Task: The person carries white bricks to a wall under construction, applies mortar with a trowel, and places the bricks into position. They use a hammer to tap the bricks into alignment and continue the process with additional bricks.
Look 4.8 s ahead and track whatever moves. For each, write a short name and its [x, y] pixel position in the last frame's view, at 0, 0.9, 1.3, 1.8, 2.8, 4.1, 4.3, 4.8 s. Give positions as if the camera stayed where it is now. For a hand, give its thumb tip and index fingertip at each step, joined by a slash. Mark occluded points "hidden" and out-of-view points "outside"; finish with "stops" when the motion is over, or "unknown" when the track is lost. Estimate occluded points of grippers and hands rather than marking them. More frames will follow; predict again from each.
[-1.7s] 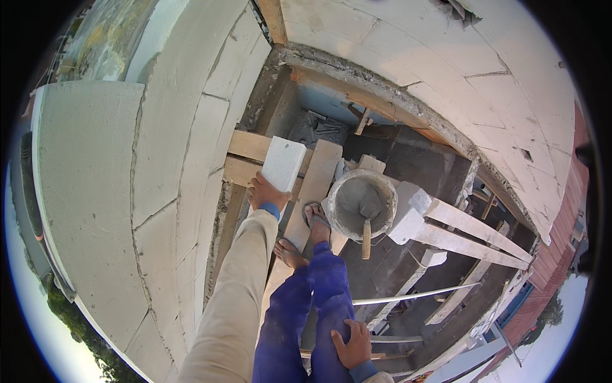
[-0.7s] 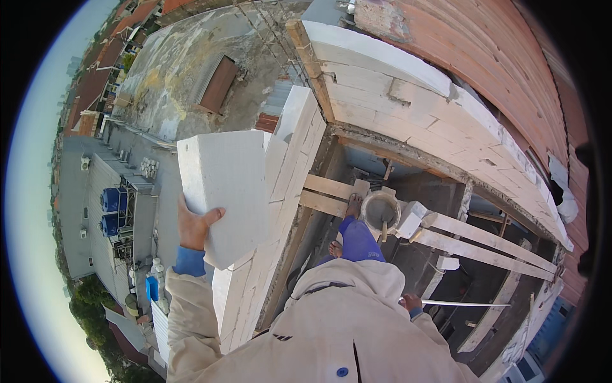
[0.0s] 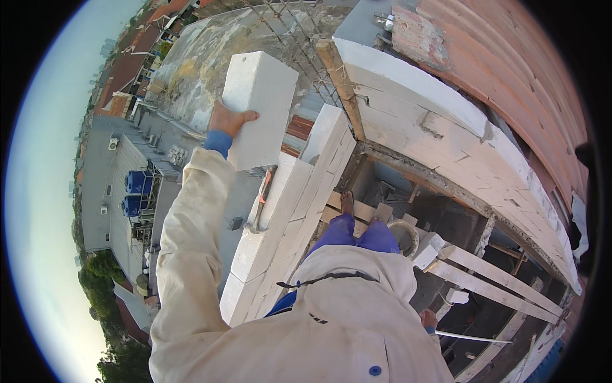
white brick: [260, 107] [294, 103] [293, 103] [297, 107] [277, 117] [345, 207] [342, 211] [342, 212]
left hand: [255, 114]/[224, 101] [289, 106]/[269, 92] [290, 107]/[267, 91] [295, 112]/[272, 98] [255, 138]/[239, 92] [343, 225]/[329, 210] [341, 227]/[327, 213] [367, 241]/[363, 226]
right hand: [426, 308]/[425, 306] [392, 298]/[391, 296] [390, 298]/[389, 295] [389, 292]/[389, 290] [387, 284]/[387, 282] [361, 294]/[382, 286] [366, 288]/[382, 286] [397, 263]/[403, 270]

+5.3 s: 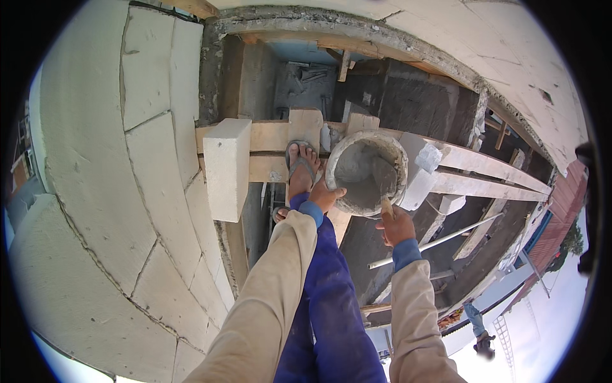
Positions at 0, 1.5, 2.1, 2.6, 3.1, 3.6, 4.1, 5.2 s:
mortar bucket: [366, 172] [147, 298] [188, 287] [219, 297] [220, 297] [211, 299] [208, 303] [128, 273]
trowel with wooden handle: [385, 193] [243, 328] hidden hidden [57, 94] hidden hidden [128, 237]
left hand: [344, 192]/[337, 177] [174, 304]/[171, 268] [216, 303]/[218, 288] [243, 314]/[240, 298] [244, 314]/[241, 296] [239, 316]/[237, 299] [236, 318]/[234, 300] [169, 294]/[177, 273]
right hand: [383, 211]/[384, 211] [331, 371]/[301, 328] unknown

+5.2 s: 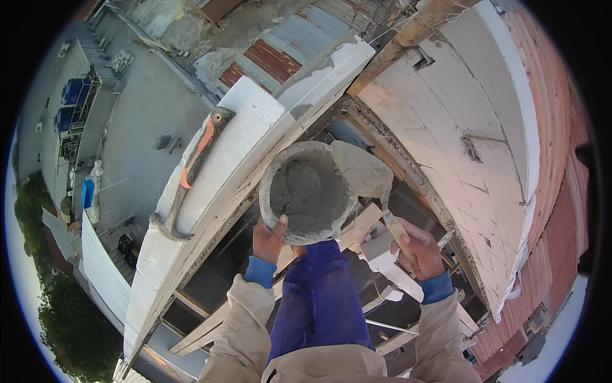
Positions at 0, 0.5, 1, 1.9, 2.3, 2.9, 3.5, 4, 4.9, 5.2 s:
mortar bucket: [308, 191] [302, 220] [306, 219] [343, 186] [337, 188] [323, 176] [310, 207] [311, 200] [315, 179] [305, 196]
trowel with wooden handle: [375, 191] [368, 47] [383, 66] [339, 225] [331, 222] [383, 107] [338, 117] [326, 125] [353, 182] [342, 99]
left hand: [284, 217]/[280, 212] [285, 241]/[279, 236] [286, 241]/[281, 237] [318, 199]/[308, 190] [317, 200]/[306, 190] [297, 194]/[292, 190] [291, 226]/[287, 224] [293, 220]/[288, 216] [293, 196]/[289, 194] [287, 213]/[282, 209]
right hand: [403, 232]/[393, 216] [391, 84]/[383, 68] [398, 116]/[401, 95] [357, 253]/[357, 234] [349, 252]/[334, 241] [393, 156]/[376, 138] [351, 138]/[354, 124] [347, 145]/[346, 131] [379, 216]/[362, 206] [345, 142]/[353, 125]

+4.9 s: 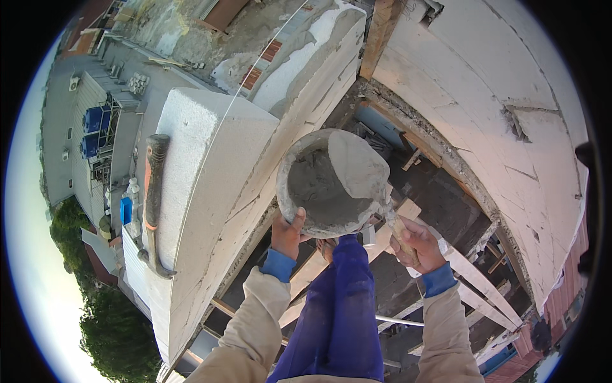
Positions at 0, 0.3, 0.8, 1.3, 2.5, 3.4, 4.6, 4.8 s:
mortar bucket: [328, 184] [321, 203] [332, 192] [356, 176] [326, 185] [331, 194] [334, 189] [336, 189]
trowel with wooden handle: [371, 186] [341, 81] [362, 204] [371, 210] [264, 151] [280, 127] [318, 203] [370, 200]
left hand: [303, 209]/[301, 204] [301, 226]/[297, 221] [314, 218]/[307, 212] [333, 200]/[324, 195] [303, 218]/[300, 209] [310, 228]/[306, 223] [310, 219]/[308, 215] [316, 215]/[312, 211]
right hand: [406, 229]/[386, 214] [356, 134]/[361, 112] [388, 235]/[386, 216] [374, 239]/[375, 217] [303, 224]/[300, 189] [337, 231]/[336, 186] [352, 253]/[351, 225] [386, 252]/[387, 231]

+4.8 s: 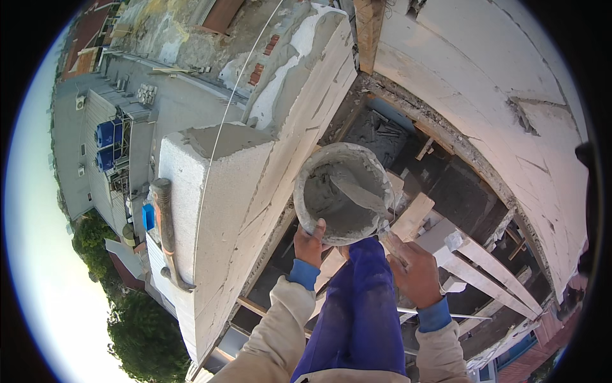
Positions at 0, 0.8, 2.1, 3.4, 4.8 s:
white brick: [315, 196] [315, 196] [315, 196] [315, 196] [327, 180]
mortar bucket: [342, 193] [328, 198] [333, 197] [428, 220] [408, 218]
trowel with wooden handle: [373, 206] [274, 152] [296, 148] [415, 242] [407, 245]
left hand: [323, 221]/[320, 216] [311, 226]/[310, 220] [311, 221]/[309, 215] [404, 216]/[397, 210] [340, 204]/[320, 182]
right hand: [389, 257]/[391, 236] [313, 230]/[313, 190] [330, 214]/[329, 181] [415, 267]/[410, 257] [406, 275]/[401, 267]

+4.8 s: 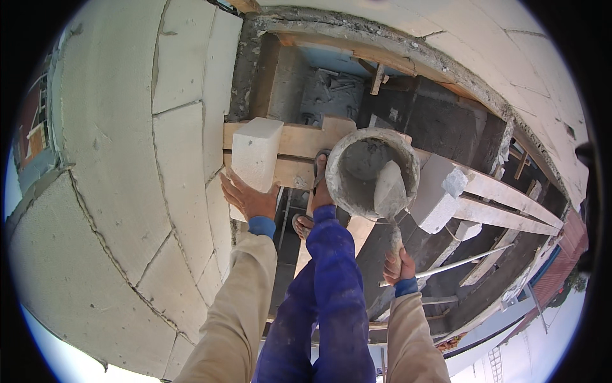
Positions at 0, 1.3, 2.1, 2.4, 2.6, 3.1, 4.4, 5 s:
white brick: [255, 161] [266, 163] [261, 177] [262, 180] [260, 182] [251, 184] [236, 245] [240, 292]
trowel with wooden handle: [392, 209] [347, 137] [331, 208] [334, 149] [334, 216] [297, 191] [368, 187] [373, 192]
left hand: [276, 186]/[236, 169] [254, 222]/[212, 178] [257, 230]/[217, 189] [257, 233]/[217, 191] [257, 233]/[219, 192] [263, 234]/[217, 198] [254, 299]/[202, 270] [262, 330]/[205, 301]
right hand: [403, 249]/[393, 241] [377, 203]/[378, 171] [355, 284]/[360, 249] [360, 212]/[366, 181] [363, 301]/[369, 255] [313, 272]/[320, 240] [375, 227]/[382, 203] [393, 242]/[395, 235]

